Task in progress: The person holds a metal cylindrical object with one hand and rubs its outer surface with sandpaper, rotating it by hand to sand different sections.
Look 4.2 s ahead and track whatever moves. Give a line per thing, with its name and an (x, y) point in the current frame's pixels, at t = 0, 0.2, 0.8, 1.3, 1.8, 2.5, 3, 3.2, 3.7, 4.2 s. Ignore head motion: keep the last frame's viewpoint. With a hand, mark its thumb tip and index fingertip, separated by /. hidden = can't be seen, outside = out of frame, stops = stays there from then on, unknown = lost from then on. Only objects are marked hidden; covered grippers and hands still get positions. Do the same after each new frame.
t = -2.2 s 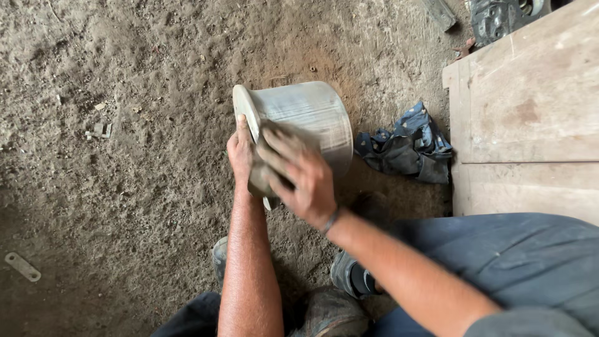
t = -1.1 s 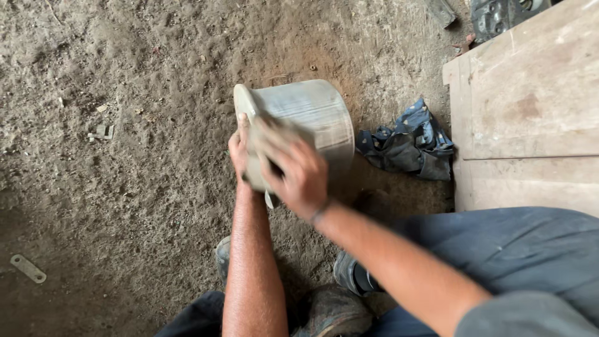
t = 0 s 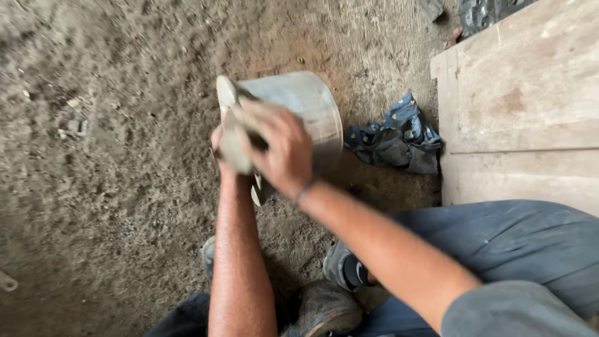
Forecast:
flanged metal cylinder: (282, 131) (281, 127) (279, 126) (279, 121) (274, 126) (281, 132) (264, 129) (263, 129) (270, 133) (272, 132)
brown sandpaper sheet: (248, 136) (255, 154) (307, 100) (303, 132) (286, 76) (311, 85) (285, 108) (288, 108) (281, 153) (285, 146)
left hand: (224, 121)/(237, 113) (223, 114)/(244, 114) (218, 103)/(241, 117) (216, 101)/(242, 111) (216, 142)/(242, 142) (214, 134)/(229, 146) (209, 98)/(241, 124) (213, 99)/(242, 127) (214, 96)/(240, 128) (214, 94)/(243, 128)
right hand: (239, 133)/(240, 113) (246, 153)/(249, 133) (302, 99)/(301, 70) (288, 137)/(295, 98) (282, 78)/(291, 52) (312, 81)/(321, 96) (289, 130)/(283, 113) (269, 117)/(279, 95) (258, 167)/(254, 133) (261, 166)/(256, 131)

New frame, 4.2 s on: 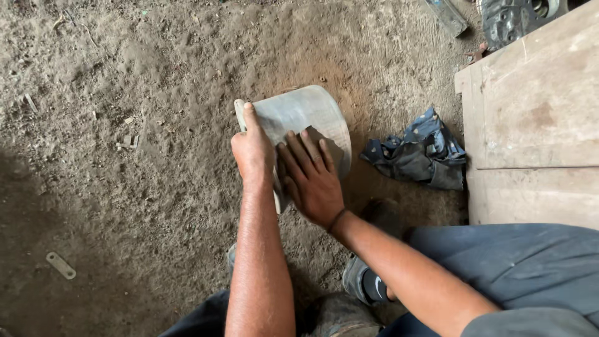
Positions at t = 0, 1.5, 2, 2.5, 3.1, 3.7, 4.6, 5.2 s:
flanged metal cylinder: (296, 143) (294, 139) (289, 139) (288, 139) (291, 138) (294, 143) (286, 126) (295, 135)
brown sandpaper sheet: (307, 156) (311, 138) (312, 116) (319, 124) (295, 142) (288, 133) (289, 143) (292, 130)
left hand: (247, 108)/(270, 139) (247, 100)/(243, 106) (240, 97)/(237, 105) (236, 95)/(233, 104) (238, 94)/(235, 103) (242, 105)/(239, 107) (227, 81)/(229, 100) (268, 137)/(279, 137)
right hand: (285, 174)/(282, 142) (289, 149)/(295, 122) (292, 127)/(296, 104) (300, 128)/(301, 104) (281, 159)/(275, 129) (283, 159)/(275, 139) (280, 169)/(274, 146) (284, 150)/(282, 132)

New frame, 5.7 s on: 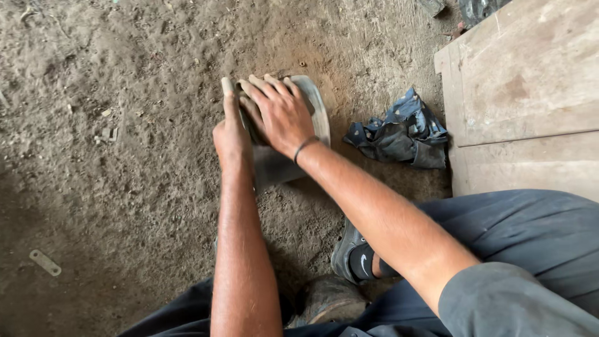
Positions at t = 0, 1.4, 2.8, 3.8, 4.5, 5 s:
brown sandpaper sheet: (262, 110) (303, 104) (282, 138) (285, 105) (274, 144) (274, 134)
left hand: (226, 95)/(249, 116) (223, 86)/(243, 124) (223, 75)/(239, 101) (222, 79)/(241, 105) (218, 87)/(233, 114) (217, 112)/(241, 122)
right hand: (249, 104)/(248, 83) (286, 94)/(293, 69) (260, 159)/(260, 122) (258, 111)/(262, 76) (252, 165)/(249, 131) (251, 152)/(246, 120)

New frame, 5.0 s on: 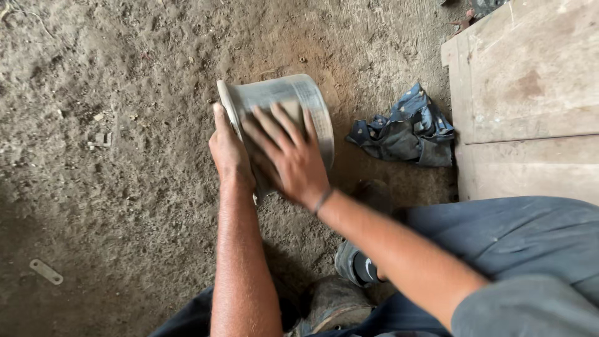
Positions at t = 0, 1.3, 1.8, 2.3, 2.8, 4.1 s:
flanged metal cylinder: (280, 133) (282, 127) (279, 127) (281, 113) (279, 141) (280, 130)
brown sandpaper sheet: (275, 135) (284, 105) (302, 94) (309, 96) (301, 101) (291, 118)
left hand: (215, 112)/(241, 120) (224, 107)/(248, 109) (220, 107)/(243, 114) (230, 141)/(261, 137) (219, 132)/(248, 133) (224, 75)/(223, 90)
right hand: (252, 154)/(246, 121) (262, 110)/(262, 81) (283, 94)/(287, 78) (300, 96)/(309, 67) (289, 97)/(294, 82) (274, 100)/(277, 92)

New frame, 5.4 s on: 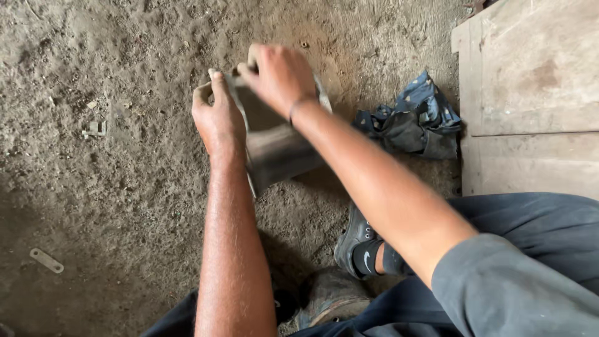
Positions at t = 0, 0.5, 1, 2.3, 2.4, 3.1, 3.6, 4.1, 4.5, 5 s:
brown sandpaper sheet: (261, 101) (278, 87) (285, 86) (308, 144) (303, 133) (271, 99) (256, 101) (253, 108) (278, 157) (307, 150)
left hand: (213, 71)/(215, 80) (215, 72)/(214, 85) (214, 69)/(215, 79) (211, 67)/(216, 83) (213, 67)/(213, 82) (210, 73)/(213, 83) (215, 78)/(218, 84) (214, 84)/(220, 87) (214, 74)/(211, 85) (215, 72)/(212, 85)
right hand: (242, 66)/(257, 72) (255, 48)/(270, 61) (265, 45)/(282, 57) (301, 102)/(308, 109) (299, 91)/(306, 94) (254, 54)/(272, 55) (243, 68)/(256, 75) (240, 80)/(248, 74) (272, 126)/(282, 129) (305, 114)/(311, 116)

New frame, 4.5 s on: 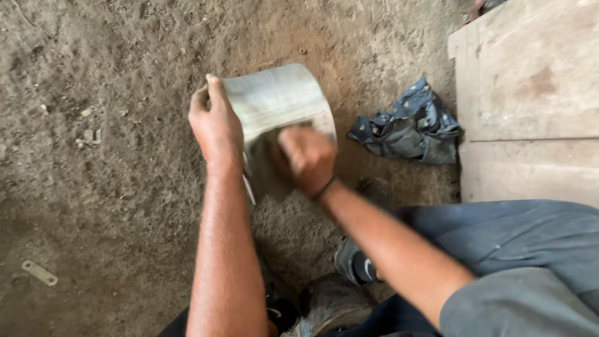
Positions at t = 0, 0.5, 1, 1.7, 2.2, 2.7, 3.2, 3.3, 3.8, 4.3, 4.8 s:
flanged metal cylinder: (274, 127) (273, 126) (272, 124) (270, 123) (267, 124) (294, 182) (288, 153) (288, 146) (286, 133) stops
brown sandpaper sheet: (276, 161) (305, 153) (304, 140) (297, 94) (291, 111) (291, 167) (281, 144) (281, 139) (289, 157) (260, 118) (249, 119)
left hand: (211, 78)/(208, 88) (212, 76)/(209, 88) (212, 74)/(211, 84) (213, 75)/(206, 83) (210, 74)/(207, 85) (251, 153)/(240, 149) (241, 112)/(231, 115) (243, 118)/(239, 123) (237, 124)/(245, 126) (229, 132)/(242, 129) (229, 131)/(238, 120)
right hand: (269, 130)/(280, 133) (303, 118)/(309, 119) (316, 100)/(327, 93) (305, 64)/(315, 62) (302, 78)/(312, 80) (280, 144)/(291, 142) (273, 132)/(274, 119) (271, 127)/(273, 111) (275, 167)/(268, 138) (242, 121)/(234, 88) (229, 122)/(227, 85)

